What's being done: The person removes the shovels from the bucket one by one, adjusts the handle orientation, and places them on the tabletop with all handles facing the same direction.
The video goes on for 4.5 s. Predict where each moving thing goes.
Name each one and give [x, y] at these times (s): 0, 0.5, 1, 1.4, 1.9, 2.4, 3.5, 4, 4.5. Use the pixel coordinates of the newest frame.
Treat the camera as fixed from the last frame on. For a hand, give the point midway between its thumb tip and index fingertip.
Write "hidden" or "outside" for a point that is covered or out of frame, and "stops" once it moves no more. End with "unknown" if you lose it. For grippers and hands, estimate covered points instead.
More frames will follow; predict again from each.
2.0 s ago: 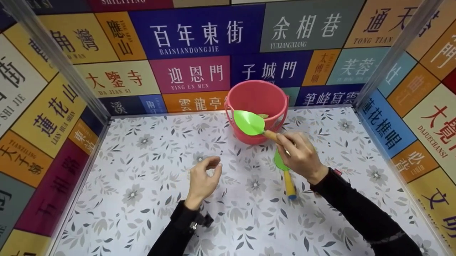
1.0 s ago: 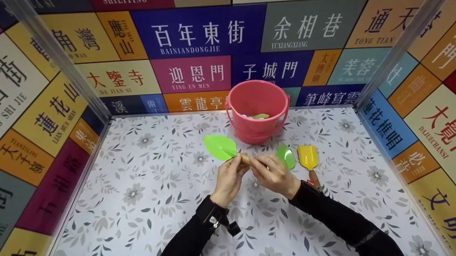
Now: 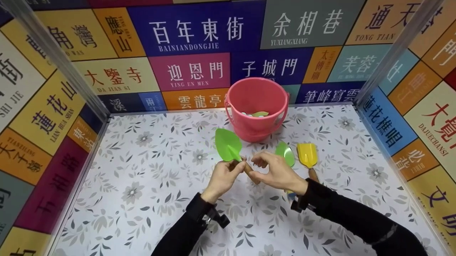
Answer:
green pointed trowel with wooden handle: [235, 154] [240, 158] [241, 157] [242, 155] [251, 158] [259, 169] stops
left hand: [251, 160] [254, 163] [254, 163] [251, 164] [223, 174] [208, 184] [205, 187] [204, 188] [201, 190]
right hand: [255, 165] [255, 172] [254, 173] [255, 171] [264, 174] [269, 184] [266, 181] [266, 182] [273, 162]

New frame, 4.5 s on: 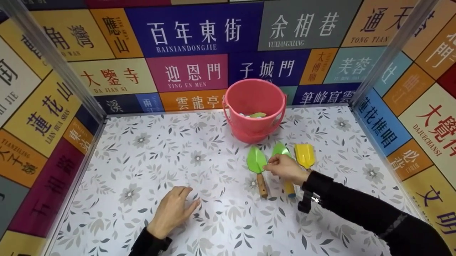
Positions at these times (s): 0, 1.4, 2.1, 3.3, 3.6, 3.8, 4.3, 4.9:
left hand: [200, 191] [215, 183] [231, 191] [239, 194] stops
right hand: [271, 162] [259, 107] [254, 111] [251, 114] [255, 113] [258, 111] [268, 110] [264, 115]

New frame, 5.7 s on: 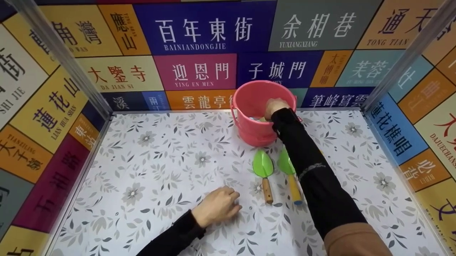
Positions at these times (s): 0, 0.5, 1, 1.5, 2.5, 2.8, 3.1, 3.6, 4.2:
pale green trowel with wooden handle: [263, 119] [270, 117] [278, 107] [292, 109] [286, 145] [272, 151] [255, 156] [237, 160] [228, 166]
left hand: [242, 200] [242, 200] [237, 199] [227, 198] [223, 189] [229, 180] [240, 176] [245, 167] [245, 162]
right hand: [274, 114] [280, 109] [289, 103] [315, 110] [312, 150] [297, 156] [277, 158] [260, 163] [252, 170]

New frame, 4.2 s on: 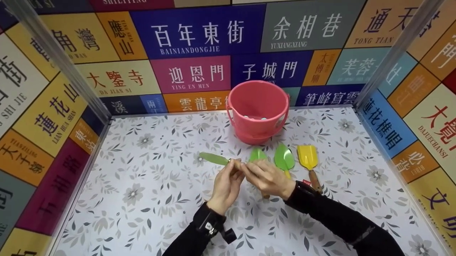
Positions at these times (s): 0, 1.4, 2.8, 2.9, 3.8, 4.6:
pale green trowel with wooden handle: [224, 162] [218, 161] [231, 171] stops
left hand: [240, 158] [232, 171] [238, 180] stops
right hand: [248, 165] [284, 165] [317, 178] stops

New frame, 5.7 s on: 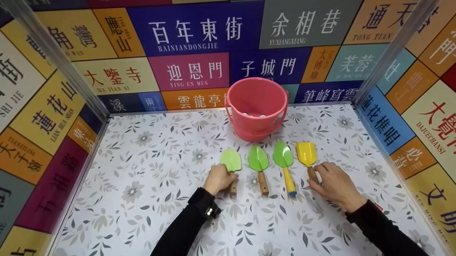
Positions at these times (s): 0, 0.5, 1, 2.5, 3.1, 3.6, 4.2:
left hand: [238, 173] [236, 171] [225, 171] [198, 197] stops
right hand: [316, 174] [316, 173] [319, 155] [260, 105] [254, 110] stops

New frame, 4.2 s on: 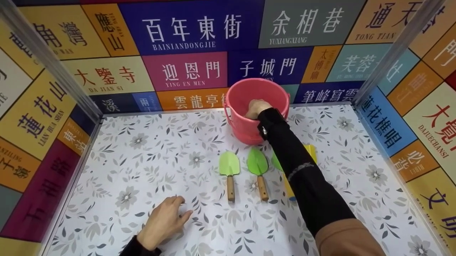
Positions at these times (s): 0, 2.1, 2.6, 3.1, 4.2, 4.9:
light blue shovel: hidden hidden hidden [254, 121] [280, 103] [289, 109]

